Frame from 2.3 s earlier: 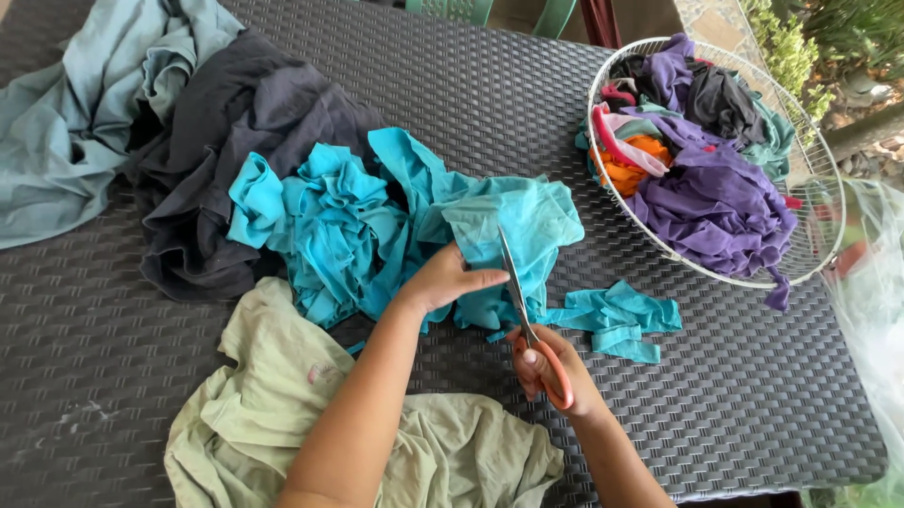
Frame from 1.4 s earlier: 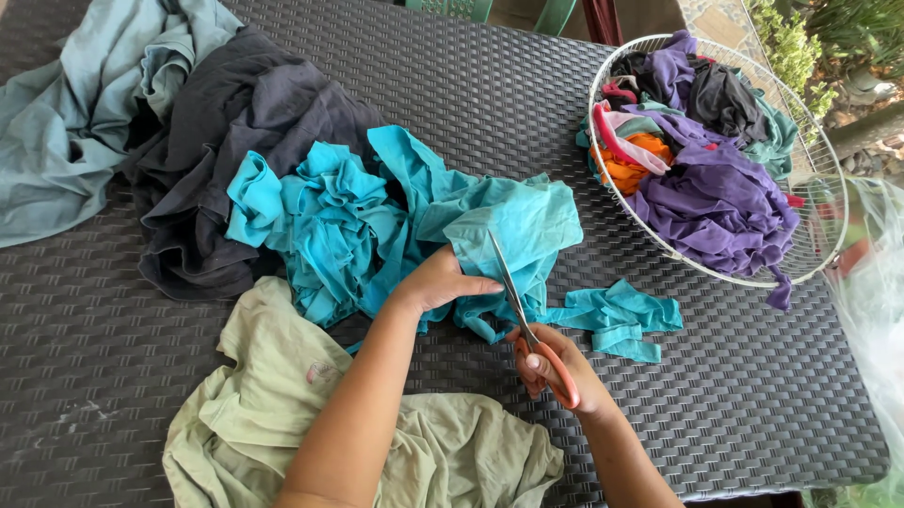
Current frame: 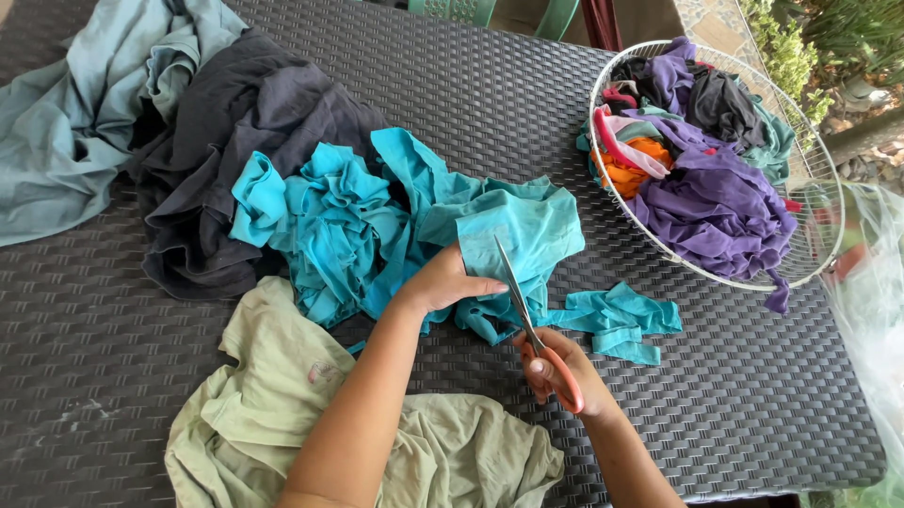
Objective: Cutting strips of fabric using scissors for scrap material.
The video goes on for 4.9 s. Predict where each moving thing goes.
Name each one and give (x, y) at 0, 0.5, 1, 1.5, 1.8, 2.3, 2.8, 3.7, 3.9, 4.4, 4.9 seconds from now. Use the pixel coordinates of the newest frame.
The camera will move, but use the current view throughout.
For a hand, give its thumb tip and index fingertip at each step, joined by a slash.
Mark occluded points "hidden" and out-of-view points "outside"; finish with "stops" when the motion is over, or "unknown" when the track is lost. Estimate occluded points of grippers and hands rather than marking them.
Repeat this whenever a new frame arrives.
orange-handled scissors: (537, 343) (535, 343) (536, 337) (533, 342) (534, 336) (533, 333) (551, 339) (541, 195) (546, 219) (528, 226) (555, 312)
light turquoise cloth: (501, 236) (503, 236) (503, 237) (501, 235) (502, 236) (502, 236) (499, 236) (461, 229) (464, 230) (483, 239) (491, 245)
left hand: (503, 290)/(503, 232) (501, 301)/(504, 237) (499, 292)/(503, 238) (495, 275)/(490, 216) (496, 287)/(494, 222) (499, 291)/(492, 219) (481, 246)/(484, 217) (467, 263)/(458, 236) (469, 270)/(466, 243) (476, 242)/(483, 248) (481, 263)/(485, 247)
right hand: (534, 363)/(517, 344) (533, 362)/(514, 345) (533, 355)/(514, 341) (526, 361)/(513, 344) (536, 352)/(512, 340) (526, 352)/(513, 339) (532, 359)/(533, 320) (510, 204)/(548, 192) (514, 227)/(556, 218) (514, 240)/(512, 225) (570, 334)/(535, 313)

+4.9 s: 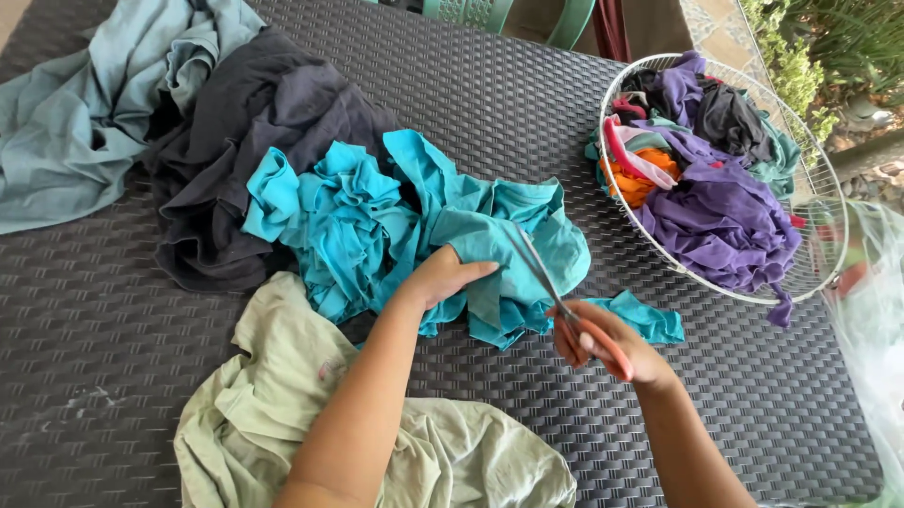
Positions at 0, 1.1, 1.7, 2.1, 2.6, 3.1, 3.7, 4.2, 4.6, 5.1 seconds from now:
orange-handled scissors: (569, 315) (554, 347) (548, 337) (550, 348) (539, 336) (540, 335) (541, 338) (539, 338) (539, 345) (533, 342)
left hand: (495, 264)/(499, 249) (498, 278)/(506, 249) (496, 275)/(499, 235) (486, 267)/(488, 225) (494, 279)/(501, 237) (493, 281)/(497, 233) (496, 289)/(502, 242) (495, 292)/(504, 244) (496, 271)/(504, 243) (496, 278)/(496, 242)
right hand: (584, 337)/(548, 316) (566, 366)/(533, 347) (576, 351)/(524, 345) (568, 362)/(526, 351) (543, 349)/(516, 333) (543, 348)/(517, 330) (552, 357)/(520, 334) (545, 354)/(518, 336) (541, 361)/(518, 342) (534, 356)/(513, 338)

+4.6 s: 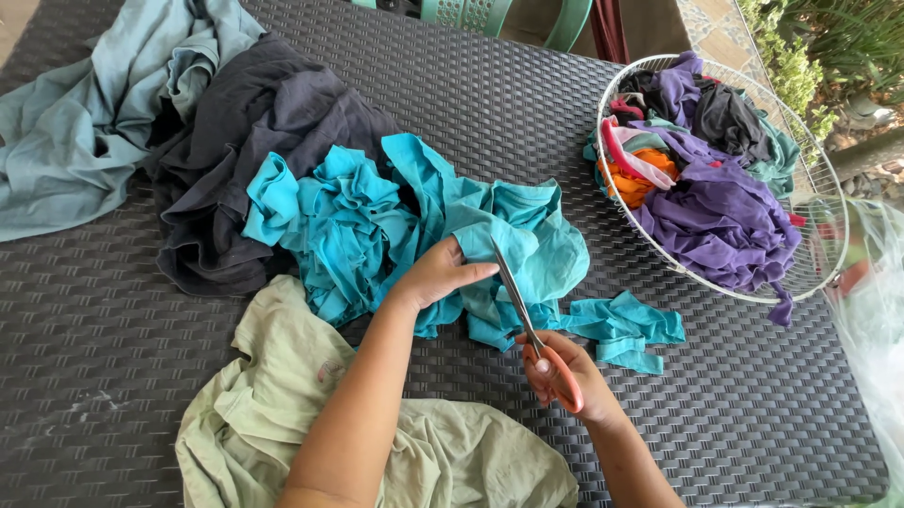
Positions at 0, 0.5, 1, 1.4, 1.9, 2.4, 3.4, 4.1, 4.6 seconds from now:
orange-handled scissors: (537, 343) (530, 340) (533, 333) (534, 333) (539, 346) (531, 336) (528, 325) (529, 340) (529, 329)
left hand: (494, 270)/(501, 241) (494, 276)/(494, 240) (495, 286)/(492, 235) (497, 289)/(496, 238) (487, 258)/(484, 215) (496, 270)/(488, 213) (502, 281)/(492, 215) (487, 259)/(491, 230) (499, 276)/(498, 225)

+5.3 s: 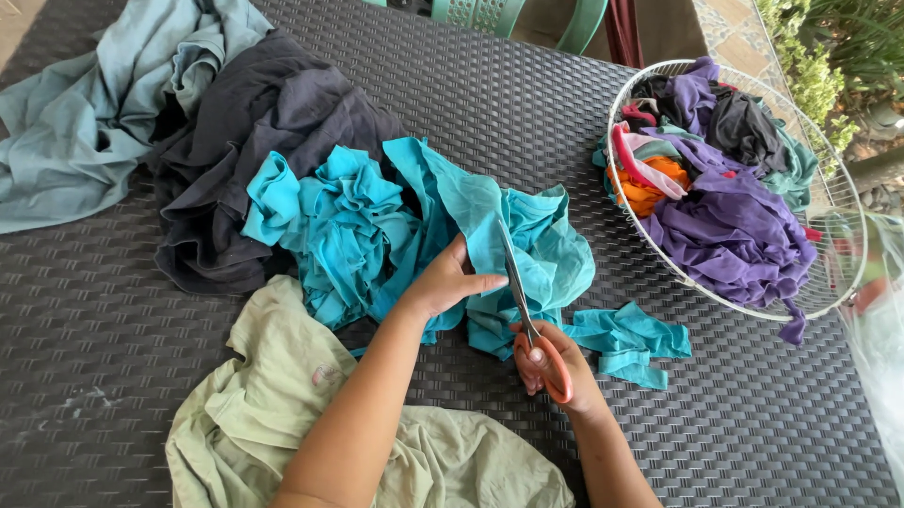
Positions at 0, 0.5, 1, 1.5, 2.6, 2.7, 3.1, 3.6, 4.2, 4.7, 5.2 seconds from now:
orange-handled scissors: (531, 332) (532, 336) (539, 327) (541, 331) (541, 333) (542, 332) (539, 332) (541, 333) (540, 327) (536, 307) (534, 308)
left hand: (502, 281)/(499, 231) (490, 264)/(491, 224) (509, 284)/(505, 228) (508, 281)/(507, 237) (508, 292)/(511, 249) (507, 292)/(511, 249) (507, 292)/(512, 251) (475, 245)/(482, 227) (488, 262)/(483, 218) (498, 275)/(490, 220) (506, 288)/(499, 226)
right hand: (533, 350)/(512, 330) (537, 358)/(513, 336) (550, 348)/(517, 324) (548, 349)/(524, 331) (552, 356)/(522, 333) (552, 354)/(522, 331) (538, 356)/(522, 333) (549, 355)/(525, 336) (554, 350)/(521, 331) (547, 329)/(517, 314) (556, 330)/(514, 314)

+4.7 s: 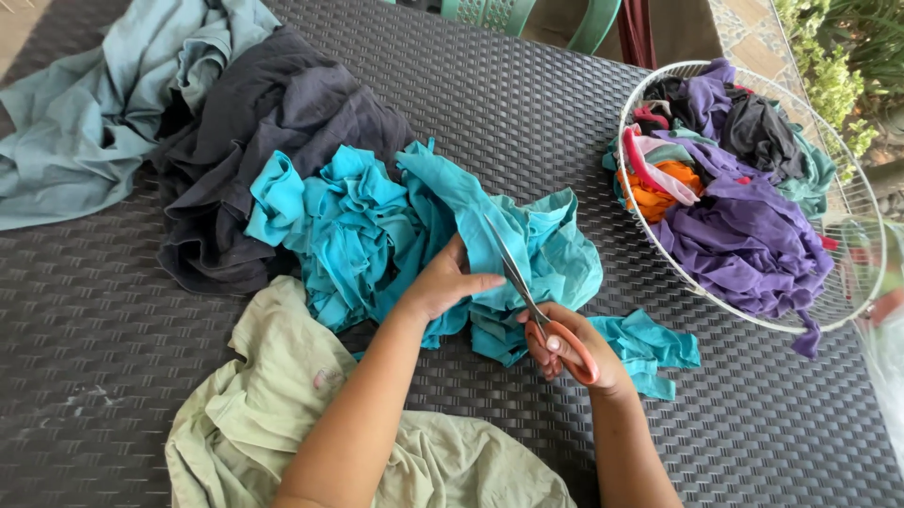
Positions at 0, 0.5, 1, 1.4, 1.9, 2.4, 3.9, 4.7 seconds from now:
orange-handled scissors: (538, 315) (536, 316) (537, 318) (533, 320) (530, 326) (531, 317) (506, 184) (577, 224)
light turquoise cloth: (514, 250) (515, 248) (519, 251) (517, 253) (513, 254) (512, 248) (498, 269) (514, 274)
left hand: (500, 281)/(494, 225) (508, 295)/(503, 231) (512, 301)/(504, 234) (498, 260)/(487, 218) (483, 252)/(473, 209) (503, 274)/(494, 218) (456, 233)/(475, 216) (482, 251)/(487, 240)
right hand: (548, 338)/(519, 321) (557, 339)/(516, 321) (551, 338)/(519, 324) (541, 340)/(517, 325) (536, 345)/(512, 328) (546, 345)/(511, 320) (497, 210)/(513, 175) (555, 245)/(577, 217)

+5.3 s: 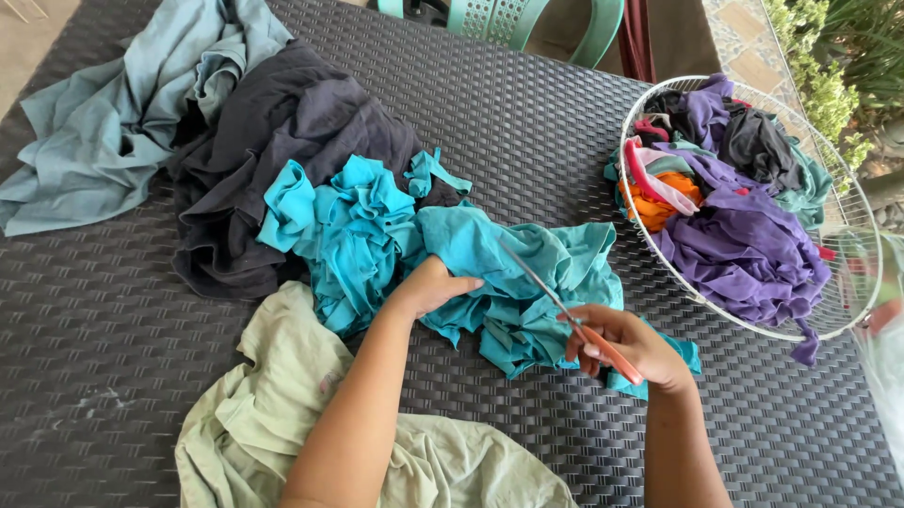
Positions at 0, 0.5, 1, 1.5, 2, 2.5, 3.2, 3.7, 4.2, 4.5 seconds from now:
orange-handled scissors: (573, 322) (573, 348) (546, 325) stops
left hand: (481, 284)/(482, 258) (481, 283)/(491, 249) (493, 288)/(495, 247) (496, 291)/(496, 246) (494, 292)/(498, 252) (491, 283)/(493, 251) (488, 285)/(494, 257) (481, 271)/(485, 244) (490, 293)/(494, 251) (491, 297)/(494, 257)
right hand: (583, 347)/(561, 317) (594, 374)/(558, 354) (562, 348)/(529, 328) (559, 341)/(521, 317) (555, 338)/(524, 316) (565, 346)/(528, 324) (563, 342)/(535, 326) (559, 343)/(532, 327) stops

